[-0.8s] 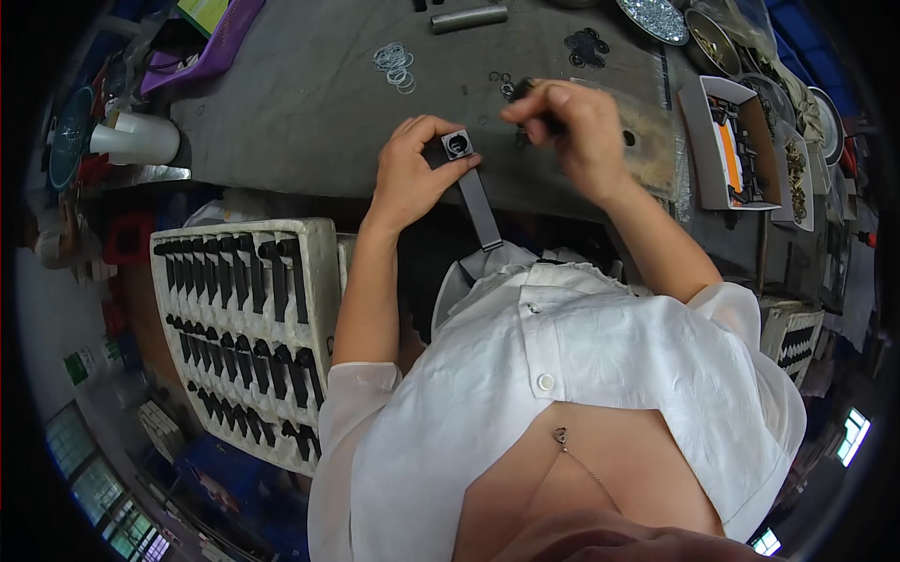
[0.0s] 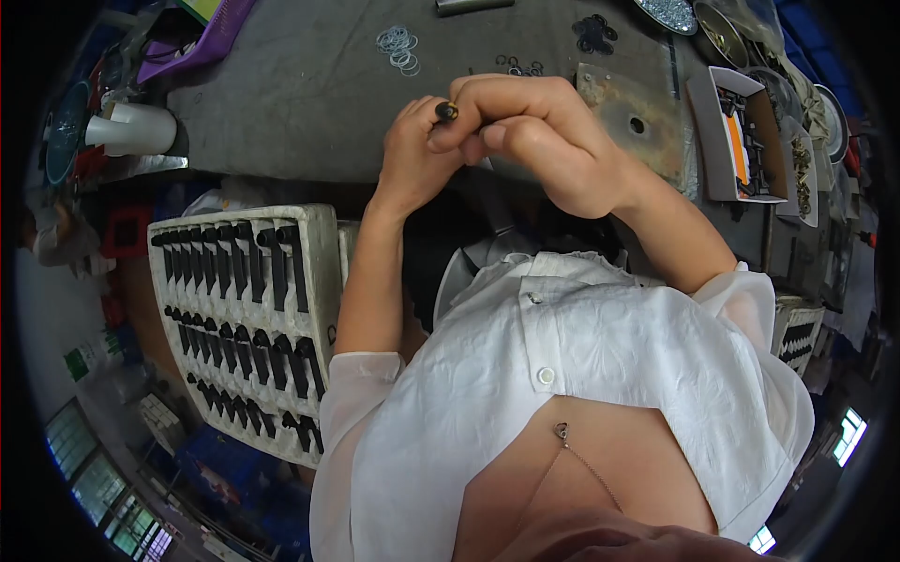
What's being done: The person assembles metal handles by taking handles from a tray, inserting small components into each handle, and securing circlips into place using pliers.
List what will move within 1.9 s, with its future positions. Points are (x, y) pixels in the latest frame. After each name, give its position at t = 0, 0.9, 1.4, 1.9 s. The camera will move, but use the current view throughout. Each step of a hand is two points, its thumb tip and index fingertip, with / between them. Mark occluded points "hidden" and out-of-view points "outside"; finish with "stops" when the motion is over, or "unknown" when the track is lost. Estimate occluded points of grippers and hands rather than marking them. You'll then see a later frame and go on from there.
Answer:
dark metal lever handle: (487, 190) (481, 184) (477, 180) (423, 230)
black circlip pliers: (456, 118) (413, 191) (621, 121) (572, 121)
left hand: (474, 141)/(462, 121) (465, 155)/(466, 124) (478, 154)/(469, 120) (425, 201)/(416, 170)
right hand: (503, 134)/(456, 148) (450, 205)/(446, 199) (693, 109)/(606, 134) (612, 103)/(577, 130)

